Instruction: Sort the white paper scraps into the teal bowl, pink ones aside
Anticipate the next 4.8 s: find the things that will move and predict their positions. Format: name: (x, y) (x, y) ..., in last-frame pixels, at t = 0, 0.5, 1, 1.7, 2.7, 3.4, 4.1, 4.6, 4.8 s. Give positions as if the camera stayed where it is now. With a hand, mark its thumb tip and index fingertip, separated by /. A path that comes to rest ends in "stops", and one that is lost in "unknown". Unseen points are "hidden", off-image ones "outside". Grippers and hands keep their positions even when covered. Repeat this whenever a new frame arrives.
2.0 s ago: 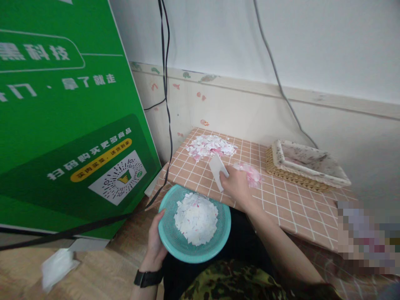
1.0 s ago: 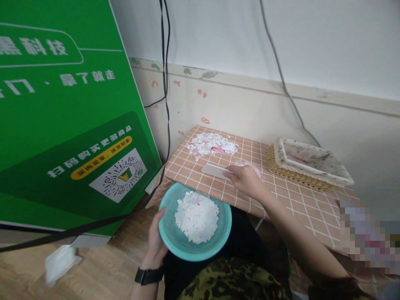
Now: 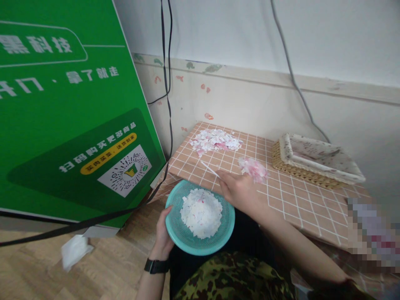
teal plastic colander bowl: (200, 217) (203, 222) (204, 221) (204, 222) (204, 222) (205, 223) (226, 231) (218, 222) (217, 222)
white plastic scraper card: (211, 170) (204, 174) (236, 175) (233, 166) (210, 157) (212, 161) (211, 156) (210, 143) (206, 141)
left hand: (174, 208)/(178, 205) (180, 212)/(184, 211) (180, 214)/(183, 212) (180, 214)/(183, 212) (179, 213)/(183, 211) (180, 213)/(185, 212) (197, 212)/(204, 214) (191, 205)/(198, 206) (189, 205)/(197, 206)
right hand: (223, 181)/(216, 174) (208, 189)/(203, 178) (245, 192)/(238, 180) (241, 171)/(238, 171) (218, 160)/(215, 158) (221, 164)/(218, 164) (219, 159)/(214, 152) (218, 141)/(214, 142) (216, 139)/(211, 141)

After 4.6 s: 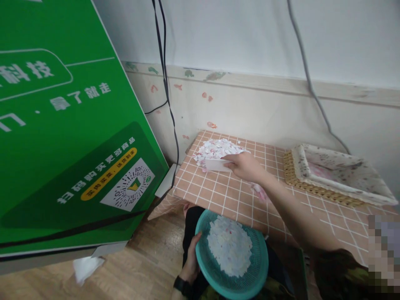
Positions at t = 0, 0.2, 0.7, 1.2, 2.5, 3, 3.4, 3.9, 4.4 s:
teal plastic colander bowl: (231, 253) (230, 253) (227, 254) (221, 250) (212, 253) (208, 253) (211, 252) (220, 252) (219, 252)
white plastic scraper card: (217, 165) (212, 163) (230, 173) (235, 186) (245, 181) (232, 182) (231, 176) (229, 176) (224, 171)
left hand: (200, 233)/(208, 232) (198, 233)/(207, 232) (196, 237)/(203, 236) (192, 240)/(197, 237) (180, 243)/(184, 241) (175, 243)/(181, 238) (180, 241)/(185, 237) (190, 241)/(194, 238) (189, 242)/(193, 237)
right hand: (227, 164)/(221, 163) (223, 161)/(218, 163) (241, 173)/(233, 170) (246, 189)/(240, 184) (253, 184)/(248, 180) (246, 186)/(239, 182) (243, 179)/(237, 176) (240, 176)/(234, 174) (237, 172)/(230, 172)

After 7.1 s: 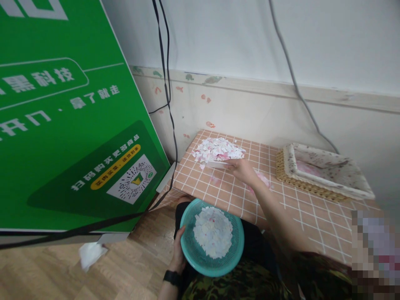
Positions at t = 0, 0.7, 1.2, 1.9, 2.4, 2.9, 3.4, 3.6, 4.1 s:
white plastic scraper card: (217, 165) (221, 172) (221, 181) (274, 179) (233, 171) (216, 162) (218, 162) (219, 167) (221, 164)
right hand: (228, 166)/(222, 163) (231, 175)/(225, 172) (229, 182)/(226, 178) (279, 180)/(278, 176) (242, 172)/(237, 167) (224, 160)/(219, 159) (226, 162)/(220, 161) (228, 165)/(225, 166) (229, 163)/(224, 162)

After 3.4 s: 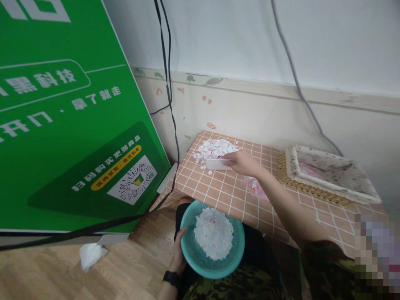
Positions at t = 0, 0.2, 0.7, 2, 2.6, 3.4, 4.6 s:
white plastic scraper card: (219, 164) (220, 169) (222, 166) (226, 170) (225, 168) (226, 170) (230, 167)
right hand: (227, 164)/(222, 163) (229, 167)/(226, 168) (230, 165)/(225, 164) (233, 168)/(229, 168) (233, 166)/(227, 165) (234, 170)/(229, 169) (236, 166)/(233, 167)

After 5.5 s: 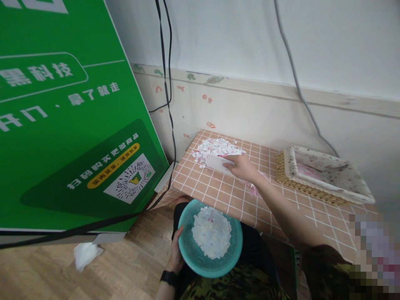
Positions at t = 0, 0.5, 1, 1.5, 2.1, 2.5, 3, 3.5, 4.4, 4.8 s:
white plastic scraper card: (219, 164) (218, 162) (220, 163) (211, 161) (222, 167) (229, 171) (225, 175) (228, 185) (220, 183) (224, 184)
right hand: (226, 164)/(221, 162) (226, 161)/(222, 161) (229, 160)/(226, 161) (222, 161)/(216, 159) (230, 165)/(224, 166) (236, 172)/(231, 168) (236, 179)/(230, 175) (239, 187)/(232, 184) (232, 181)/(226, 181) (236, 181)/(230, 182)

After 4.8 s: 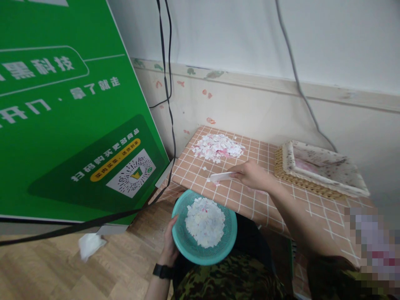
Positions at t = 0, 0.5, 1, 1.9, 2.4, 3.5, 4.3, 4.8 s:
teal plastic colander bowl: (204, 227) (204, 227) (204, 227) (197, 221) stops
white plastic scraper card: (223, 177) (222, 175) (232, 179) (225, 184) (219, 182) (231, 184) (221, 174) (217, 176)
left hand: (178, 217)/(183, 215) (178, 217)/(183, 215) (178, 217)/(183, 214) (171, 207)/(176, 206) (170, 204)/(175, 202) (172, 207)/(178, 206) (170, 206)/(176, 203) (170, 207)/(174, 205)
right hand: (235, 173)/(229, 175) (233, 172)/(226, 173) (241, 179)/(236, 178) (231, 185)/(230, 179) (227, 184)/(223, 180) (240, 191)/(234, 187) (230, 177)/(226, 173) (227, 180)/(222, 175)

